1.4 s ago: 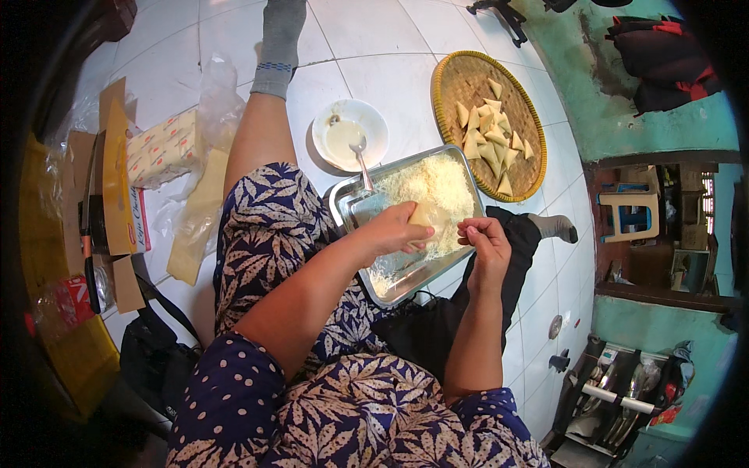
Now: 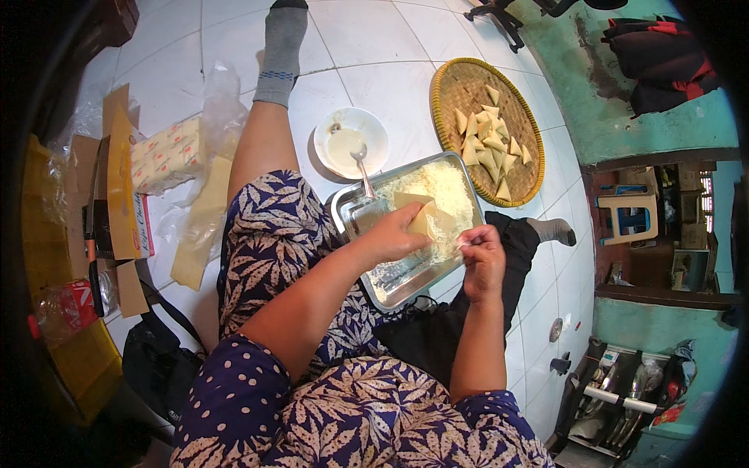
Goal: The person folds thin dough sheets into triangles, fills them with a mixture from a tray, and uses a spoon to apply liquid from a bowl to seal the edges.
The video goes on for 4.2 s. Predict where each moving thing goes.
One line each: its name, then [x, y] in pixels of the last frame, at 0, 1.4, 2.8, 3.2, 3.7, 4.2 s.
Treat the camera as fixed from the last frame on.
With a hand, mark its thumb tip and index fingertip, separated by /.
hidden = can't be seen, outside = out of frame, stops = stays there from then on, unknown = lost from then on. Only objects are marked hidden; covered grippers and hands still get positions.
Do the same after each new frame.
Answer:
folded dough triangle: [428, 220] [423, 228] [433, 237] [426, 243] [433, 248] [426, 251]
left hand: [427, 240]/[429, 213] [435, 244]/[437, 234] [434, 231]/[440, 230] [416, 218]/[429, 226] [415, 198]/[435, 226] [438, 240]/[434, 254]
right hand: [460, 250]/[467, 235] [443, 235]/[444, 213] [435, 246]/[440, 218] [423, 250]/[425, 224] [425, 259]/[429, 228] [432, 257]/[411, 248]

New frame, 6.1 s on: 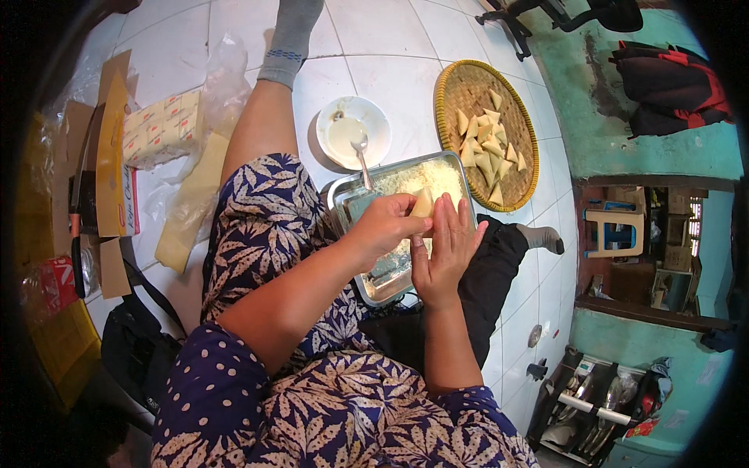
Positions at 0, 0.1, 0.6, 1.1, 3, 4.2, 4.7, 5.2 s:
folded dough triangle: [423, 207] [423, 207] [416, 195] [435, 218] [342, 124] [341, 132] [339, 126] [388, 144]
metal spoon: [362, 159] [362, 159] [362, 159] [362, 159] [373, 151] [374, 162] [370, 154] [379, 172]
left hand: [430, 219]/[431, 205] [431, 221]/[434, 209] [419, 205]/[421, 194] [432, 225]/[436, 214] [338, 117]/[336, 116] [342, 124]/[343, 125] [340, 120]/[341, 119] [387, 142]/[390, 132]
right hand: [422, 235]/[450, 201] [416, 236]/[443, 199] [419, 246]/[422, 229] [461, 224]/[453, 205] [379, 175]/[380, 164] [383, 190]/[380, 171] [383, 183]/[382, 165] [386, 203]/[398, 174]

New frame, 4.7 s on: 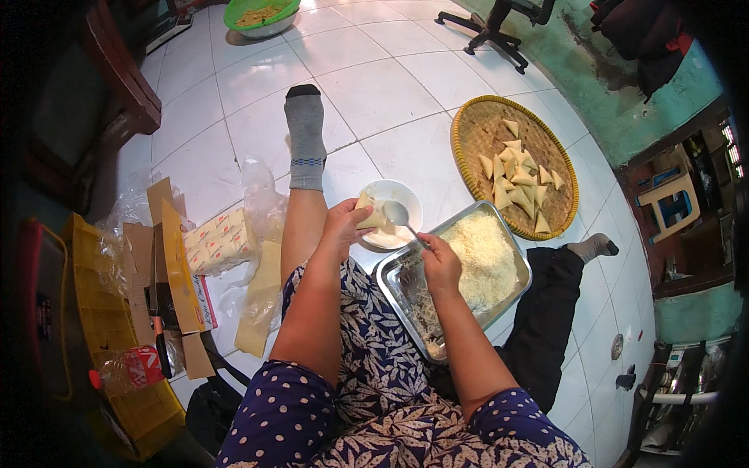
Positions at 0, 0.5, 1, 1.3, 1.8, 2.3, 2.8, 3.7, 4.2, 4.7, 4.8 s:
folded dough triangle: [372, 212] [412, 222] [522, 414] [502, 426] [485, 390] hidden hidden hidden hidden hidden hidden
metal spoon: [408, 227] [418, 244] [403, 231] stops
left hand: [370, 207]/[372, 204] [409, 222]/[411, 211] [530, 424]/[533, 375] [509, 421]/[521, 391] [475, 401]/[472, 384] [347, 322]/[340, 309] [238, 291]/[240, 278] [266, 339]/[241, 314] [253, 329]/[237, 314] [224, 324]/[234, 320] [222, 323]/[233, 321]
right hand: [425, 252]/[420, 236] [427, 272]/[433, 242] [508, 432]/[550, 408] [500, 430]/[526, 410] [493, 407]/[488, 384] [538, 286]/[525, 283] [492, 310]/[485, 291] [472, 345]/[465, 333] stops

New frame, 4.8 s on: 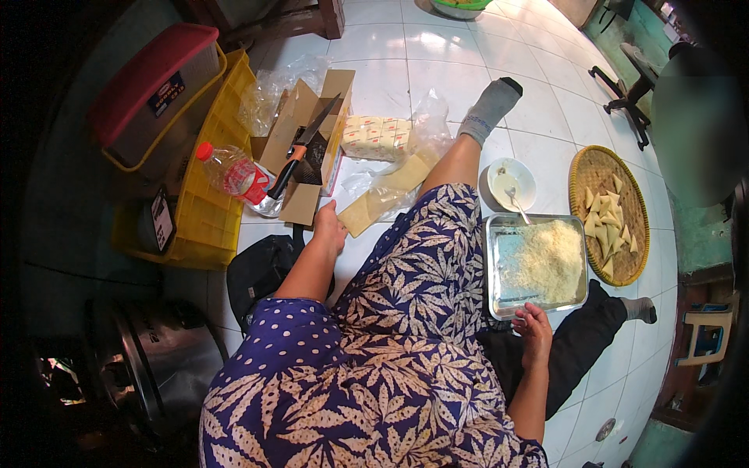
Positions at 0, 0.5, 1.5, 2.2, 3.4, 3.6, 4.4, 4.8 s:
long yellow layered dough strip: [384, 194] [384, 194] [383, 196] [382, 194] [416, 139] [483, 138] [456, 370] [475, 373]
left hand: [332, 200]/[336, 208] [331, 203]/[334, 211] [340, 206]/[340, 207] [341, 224]/[345, 224] [428, 81]/[429, 87] [495, 85]/[497, 88] [375, 312]/[394, 296] [428, 350]/[450, 332]
right hand: [529, 315]/[527, 305] [528, 315]/[526, 306] [525, 314]/[523, 306] [523, 315]/[522, 307] [526, 316]/[524, 306] [517, 313]/[513, 301] [485, 361]/[483, 321] [488, 345]/[493, 310]

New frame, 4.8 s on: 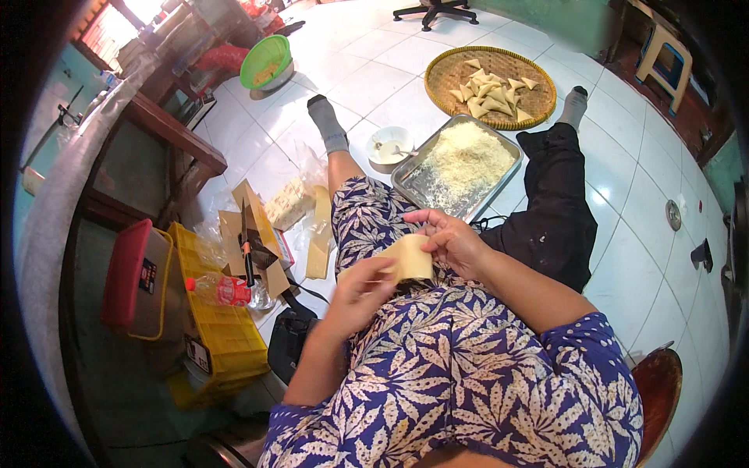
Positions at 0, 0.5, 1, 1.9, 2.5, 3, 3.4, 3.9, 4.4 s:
left hand: [383, 283]/[384, 259] [418, 274]/[416, 254] [415, 271]/[422, 259] [429, 277]/[425, 259] [425, 272]/[424, 258] [420, 267]/[420, 263] [414, 262]/[415, 258] [407, 256]/[411, 247] [406, 255]/[411, 250]
right hand: [426, 244]/[410, 222] [429, 271]/[434, 263] [430, 269]/[437, 260] [439, 265]/[438, 264] [433, 266]/[440, 260] [429, 268]/[439, 261] [437, 261]/[439, 258] [433, 248]/[430, 249] [441, 237]/[439, 239]

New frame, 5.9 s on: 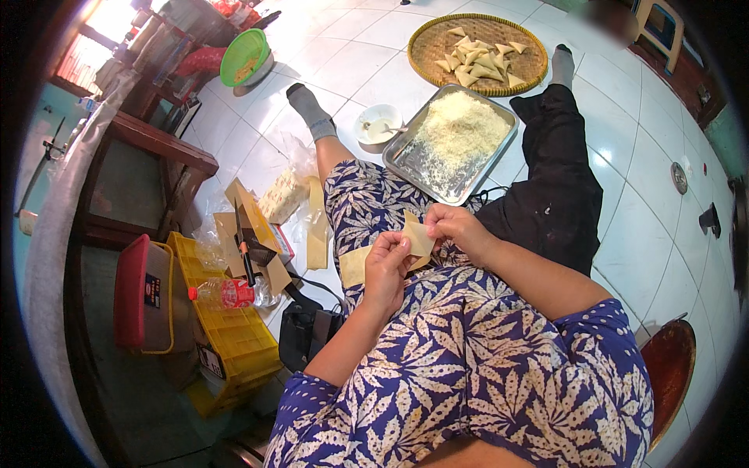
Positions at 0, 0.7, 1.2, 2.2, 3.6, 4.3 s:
long yellow layered dough strip: [392, 252] [394, 252] [366, 223] [216, 275] [383, 237] [378, 233]
thin translucent dough sheet: hidden [432, 229] [444, 202] [386, 143] [370, 213] [370, 213]
left hand: [405, 239]/[404, 238] [414, 244]/[412, 241] [327, 235]/[331, 223] [187, 296]/[183, 283] [326, 254]/[317, 243] [365, 231]/[368, 227]
right hand: [431, 230]/[429, 231] [428, 234]/[426, 233] [466, 181]/[449, 176] [404, 118]/[379, 117] [422, 220]/[410, 213] [393, 238]/[386, 225]

